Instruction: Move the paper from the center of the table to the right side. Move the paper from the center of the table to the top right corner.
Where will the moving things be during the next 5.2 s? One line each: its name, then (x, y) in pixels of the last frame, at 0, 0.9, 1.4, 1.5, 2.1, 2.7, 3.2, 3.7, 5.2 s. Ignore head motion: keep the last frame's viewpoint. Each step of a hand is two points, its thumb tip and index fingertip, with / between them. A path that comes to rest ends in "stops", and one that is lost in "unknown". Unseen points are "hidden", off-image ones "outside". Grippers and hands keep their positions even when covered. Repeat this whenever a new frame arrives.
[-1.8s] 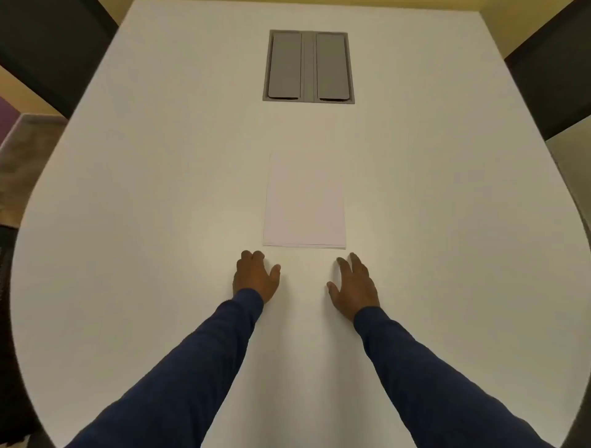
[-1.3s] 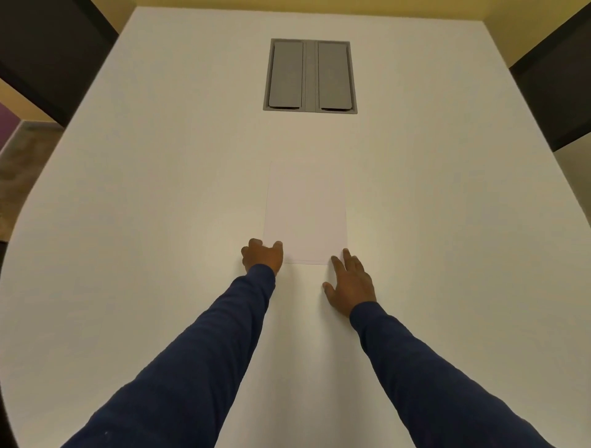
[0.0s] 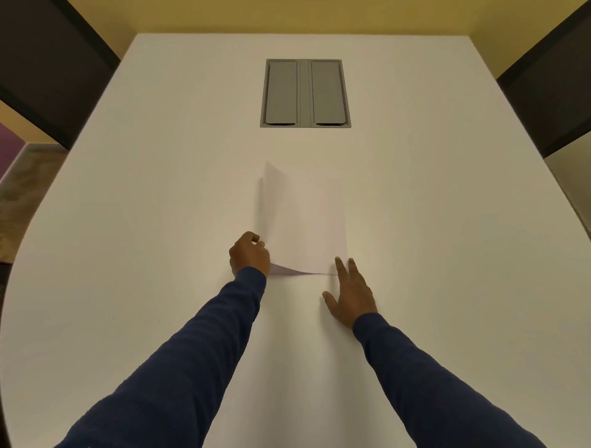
white paper sheet: (304, 224) (366, 276) (459, 363) (481, 378) (538, 369) (515, 340) (513, 338) (508, 346) (508, 346)
white paper sheet: hidden (291, 222) (291, 222) (291, 222) (291, 222) (291, 222) (291, 222) (291, 222) (307, 226)
left hand: (255, 246)/(260, 244) (304, 336)/(308, 334) (369, 338)/(369, 334) (375, 322)/(374, 322) (418, 314)/(419, 321) (421, 322)/(420, 329) (421, 328)/(415, 334) (378, 318)/(367, 322) (284, 246)/(275, 254)
right hand: (326, 291)/(340, 258) (380, 339)/(373, 341) (494, 429)/(491, 423) (520, 446)/(515, 439) outside (571, 356)/(570, 360) (562, 356)/(583, 354) (510, 336)/(525, 327) (329, 280)/(339, 259)

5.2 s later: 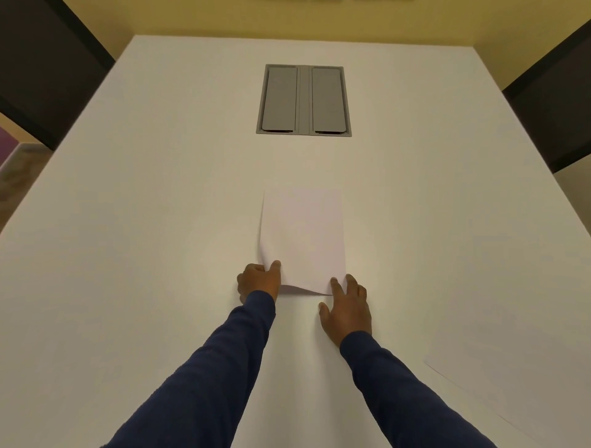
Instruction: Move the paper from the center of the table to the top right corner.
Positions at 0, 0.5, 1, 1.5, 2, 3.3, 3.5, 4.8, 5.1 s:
white paper sheet: (303, 238) (303, 238) (289, 238) (318, 272) (414, 424) outside outside outside outside
left hand: (275, 262)/(265, 270) (259, 266)/(259, 271) (242, 256)/(247, 254) (219, 315)/(224, 319) outside unknown
right hand: (323, 301)/(335, 276) (323, 301)/(342, 270) (327, 294)/(350, 271) (374, 341)/(368, 337) outside unknown

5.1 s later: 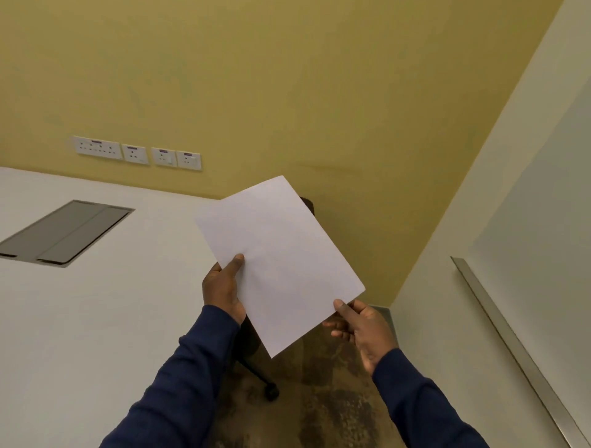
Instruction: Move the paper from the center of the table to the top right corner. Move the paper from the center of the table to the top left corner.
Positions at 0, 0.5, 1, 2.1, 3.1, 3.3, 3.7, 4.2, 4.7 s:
white paper sheet: (280, 263) (240, 217) (212, 227) (200, 261) (202, 246) stops
left hand: (243, 257)/(240, 254) (207, 221)/(207, 221) (190, 235)/(189, 234) (200, 264)/(172, 259) (200, 247)/(172, 240) (210, 239)/(181, 230) (245, 250)/(210, 234) (262, 292)/(219, 263) outside/(155, 399)
right hand: (335, 303)/(332, 309) (292, 215)/(292, 219) (248, 211)/(250, 214) (223, 258)/(226, 248) (217, 244)/(222, 229) (222, 237)/(229, 219) (265, 242)/(275, 218) (282, 288)/(303, 256) outside/(260, 404)

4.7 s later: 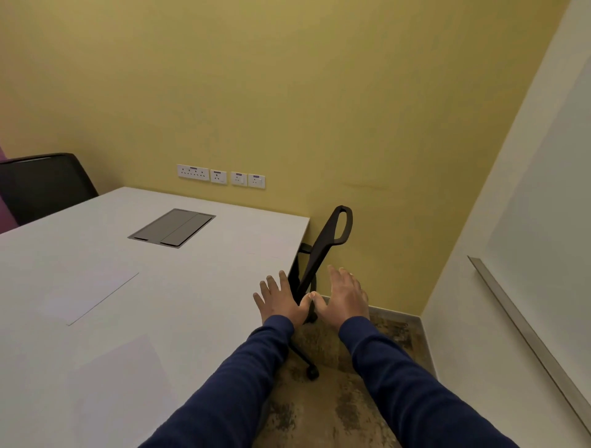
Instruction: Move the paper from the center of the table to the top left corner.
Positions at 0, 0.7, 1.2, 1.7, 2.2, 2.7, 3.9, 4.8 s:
white paper sheet: (88, 290) (88, 290) (88, 290) (88, 290) (88, 290) (88, 290) (88, 290) (97, 299)
left hand: (309, 294)/(279, 272) outside/(195, 395) outside outside outside outside (15, 310)/(21, 302) (40, 292)/(37, 295)
right hand: (314, 292)/(333, 266) outside outside outside outside outside (29, 311)/(58, 302) (43, 321)/(73, 310)

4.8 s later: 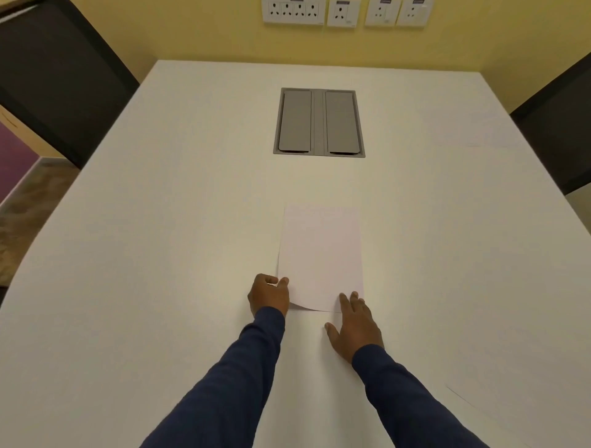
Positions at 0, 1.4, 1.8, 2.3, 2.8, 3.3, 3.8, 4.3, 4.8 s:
white paper sheet: (321, 258) (278, 264) (251, 328) outside hidden hidden hidden outside outside
left hand: (284, 278)/(277, 283) (201, 285)/(207, 294) (56, 376)/(57, 399) unknown
right hand: (328, 320)/(344, 291) (322, 282)/(353, 236) (333, 307)/(375, 250) unknown

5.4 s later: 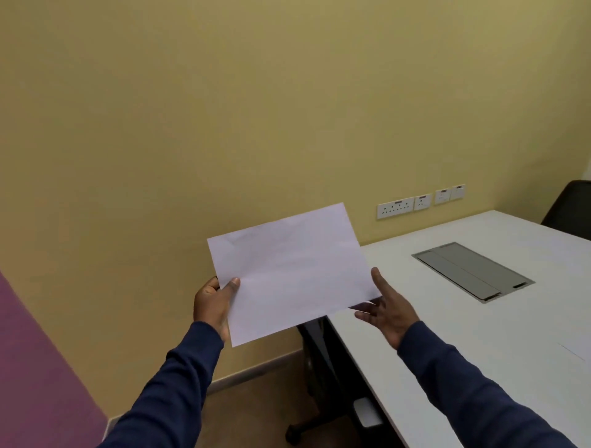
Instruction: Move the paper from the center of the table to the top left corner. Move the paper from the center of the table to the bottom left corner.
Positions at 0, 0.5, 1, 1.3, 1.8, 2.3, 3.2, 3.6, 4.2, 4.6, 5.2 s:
white paper sheet: (292, 272) (342, 243) (371, 267) (376, 296) (378, 312) (379, 314) (363, 304) (363, 304) (363, 304) hidden hidden
left hand: (239, 281)/(237, 278) (305, 246)/(306, 245) (339, 279)/(339, 278) (347, 309)/(346, 309) (367, 340)/(355, 318) (367, 340)/(356, 316) (401, 341)/(393, 310) (493, 397)/(481, 345) unknown
right hand: (370, 269)/(356, 280) (362, 265)/(361, 271) (394, 281)/(397, 285) (398, 307)/(400, 309) (402, 322)/(405, 328) (390, 333)/(400, 323) (408, 338)/(436, 323) (514, 399)/(574, 387) unknown

